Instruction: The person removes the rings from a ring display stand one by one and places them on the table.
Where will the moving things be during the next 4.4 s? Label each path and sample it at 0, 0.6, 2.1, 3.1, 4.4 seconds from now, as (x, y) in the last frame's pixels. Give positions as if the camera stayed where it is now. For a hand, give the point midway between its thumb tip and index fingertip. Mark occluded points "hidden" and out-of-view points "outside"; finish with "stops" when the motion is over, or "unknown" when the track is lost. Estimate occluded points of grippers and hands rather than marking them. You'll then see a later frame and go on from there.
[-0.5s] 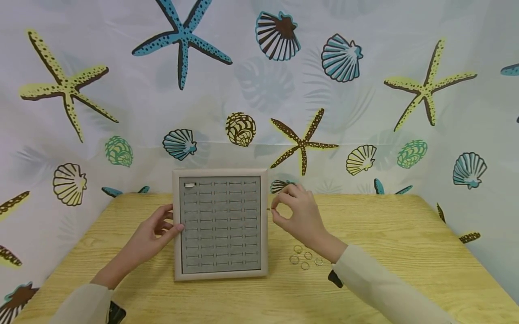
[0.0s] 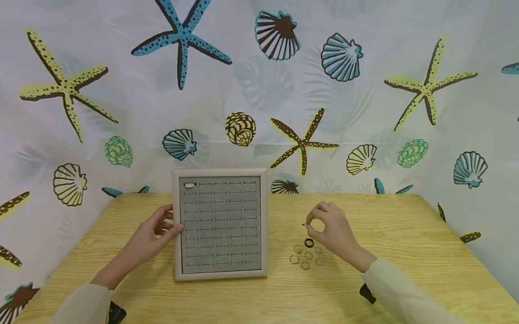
thin metal ring: (305, 225) (323, 236) (324, 243) stops
right hand: (289, 219) (305, 229) (304, 234) (274, 209) (210, 189)

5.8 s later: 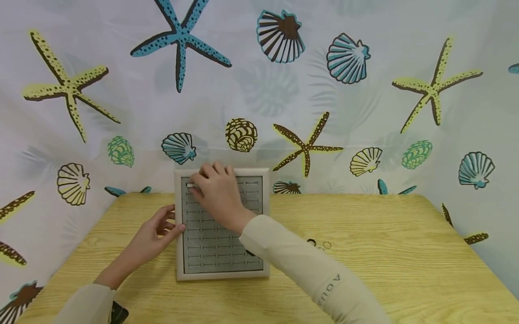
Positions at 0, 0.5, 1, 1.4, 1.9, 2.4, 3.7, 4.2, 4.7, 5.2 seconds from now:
wide white ring: (191, 184) (188, 186) (185, 189) (184, 188) (190, 192) (229, 206) (327, 263) (330, 271) stops
right hand: (185, 182) (183, 182) (181, 184) (180, 185) (185, 192) (219, 206) (305, 253) (309, 262) stops

